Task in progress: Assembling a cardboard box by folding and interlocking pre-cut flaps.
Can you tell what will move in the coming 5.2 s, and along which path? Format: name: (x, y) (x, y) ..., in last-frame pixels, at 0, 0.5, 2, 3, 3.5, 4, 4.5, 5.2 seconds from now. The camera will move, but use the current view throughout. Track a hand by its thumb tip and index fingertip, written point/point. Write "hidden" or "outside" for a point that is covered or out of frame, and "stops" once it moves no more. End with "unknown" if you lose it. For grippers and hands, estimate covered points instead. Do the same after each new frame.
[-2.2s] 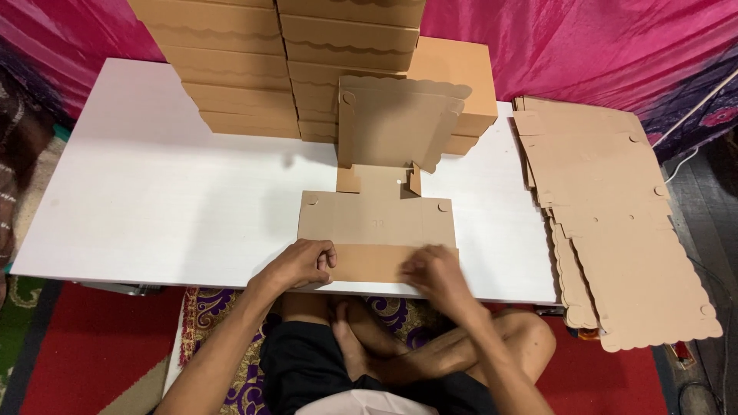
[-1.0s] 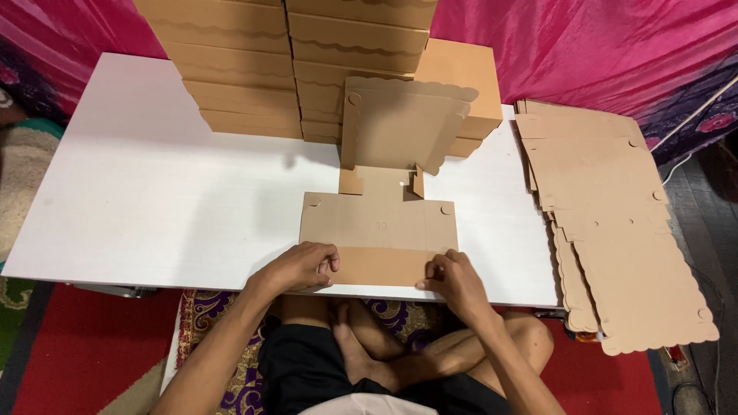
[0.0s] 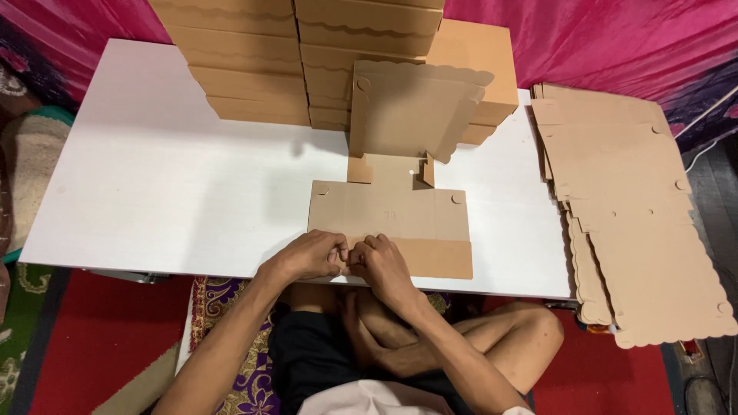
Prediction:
right hand: (354, 270)/(356, 265) (428, 280)/(437, 272) (433, 279)/(437, 270) (444, 279)/(453, 272) (352, 269)/(357, 264) (427, 279)/(434, 270) (349, 275)/(356, 268) (440, 281)/(446, 273)

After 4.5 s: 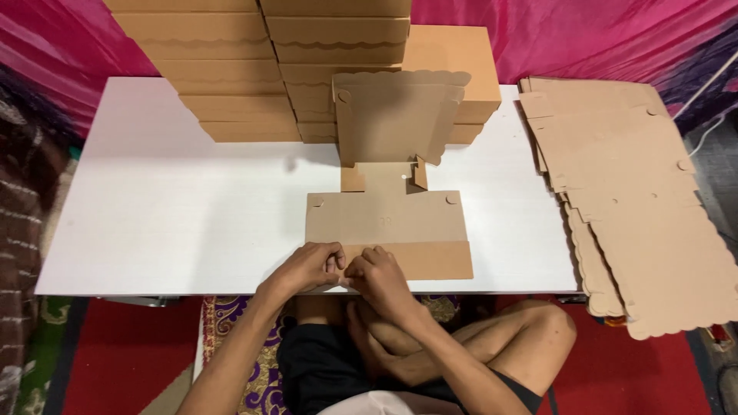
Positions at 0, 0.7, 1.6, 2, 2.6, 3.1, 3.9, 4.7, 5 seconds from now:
right hand: (345, 283)/(351, 276) (436, 283)/(441, 275) (408, 280)/(419, 273) (401, 275)/(409, 271) (362, 281)/(369, 273) (434, 279)/(444, 272) (352, 280)/(356, 273) stops

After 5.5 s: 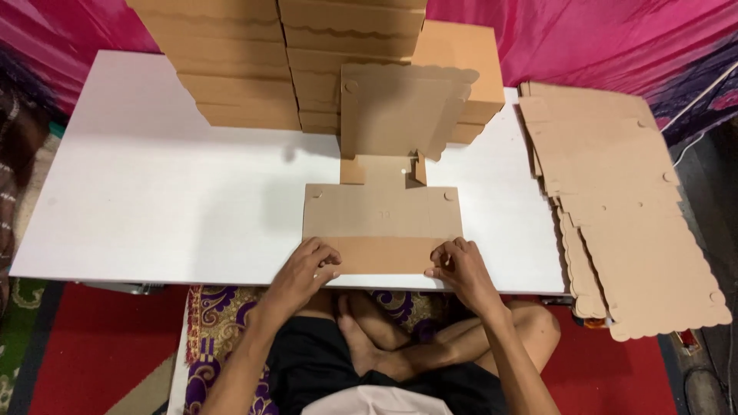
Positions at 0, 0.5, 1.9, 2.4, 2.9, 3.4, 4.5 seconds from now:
right hand: (426, 273)/(433, 262) (361, 268)/(369, 260) (415, 276)/(423, 268) (353, 277)/(364, 267) (431, 284)/(444, 280) (346, 278)/(358, 274) (362, 281)/(372, 274)

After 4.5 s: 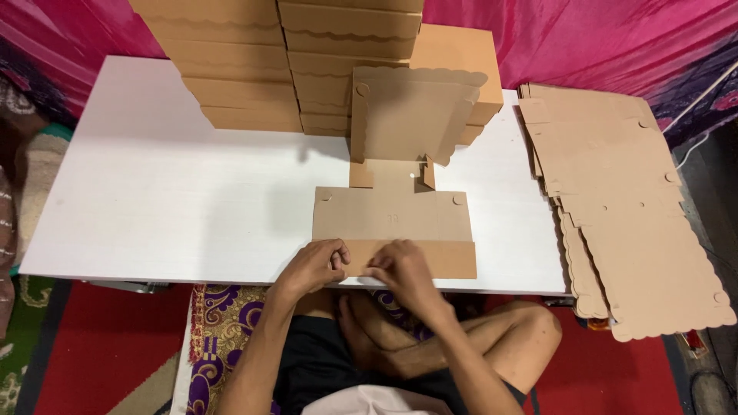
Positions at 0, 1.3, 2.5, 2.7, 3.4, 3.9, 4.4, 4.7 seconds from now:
right hand: (365, 274)/(376, 267) (362, 277)/(370, 271) (369, 272)/(379, 268) (358, 274)/(365, 269) (446, 278)/(459, 274) (359, 275)/(370, 269) (386, 277)/(397, 271) (454, 279)/(467, 272)

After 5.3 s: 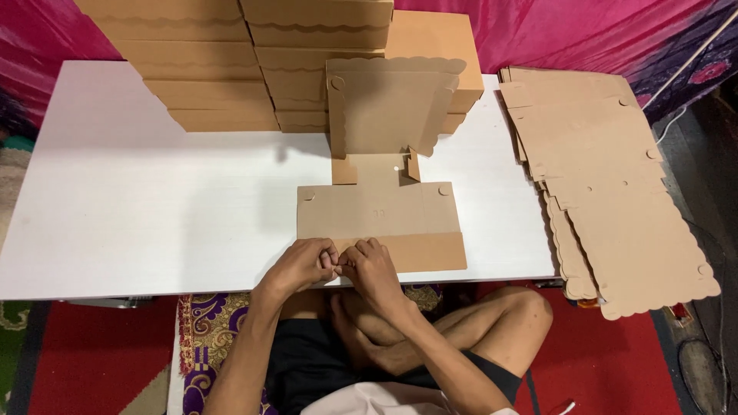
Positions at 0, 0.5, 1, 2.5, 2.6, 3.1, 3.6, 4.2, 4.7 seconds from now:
right hand: (338, 271)/(342, 266) (378, 275)/(383, 268) (396, 279)/(408, 266) (387, 271)/(395, 266) (354, 275)/(362, 269) (364, 276)/(370, 268) (430, 273)/(439, 268) (345, 276)/(347, 269) (378, 275)/(387, 267)

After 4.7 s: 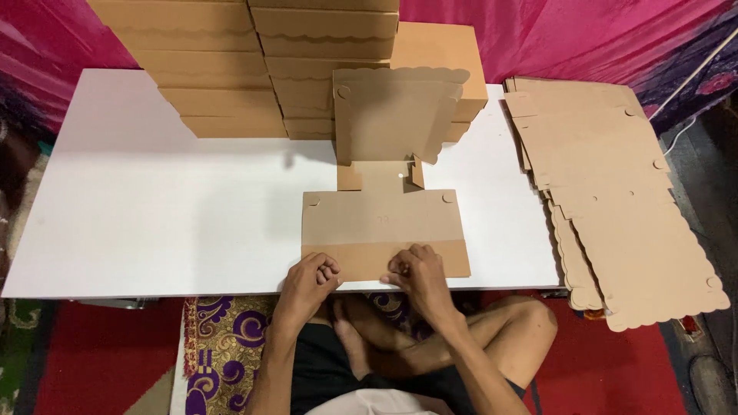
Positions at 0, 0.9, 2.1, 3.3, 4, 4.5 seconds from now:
right hand: (383, 280)/(392, 272) (347, 281)/(352, 275) (346, 281)/(349, 275) (344, 284)/(350, 273) (431, 279)/(445, 273) (343, 278)/(352, 270)

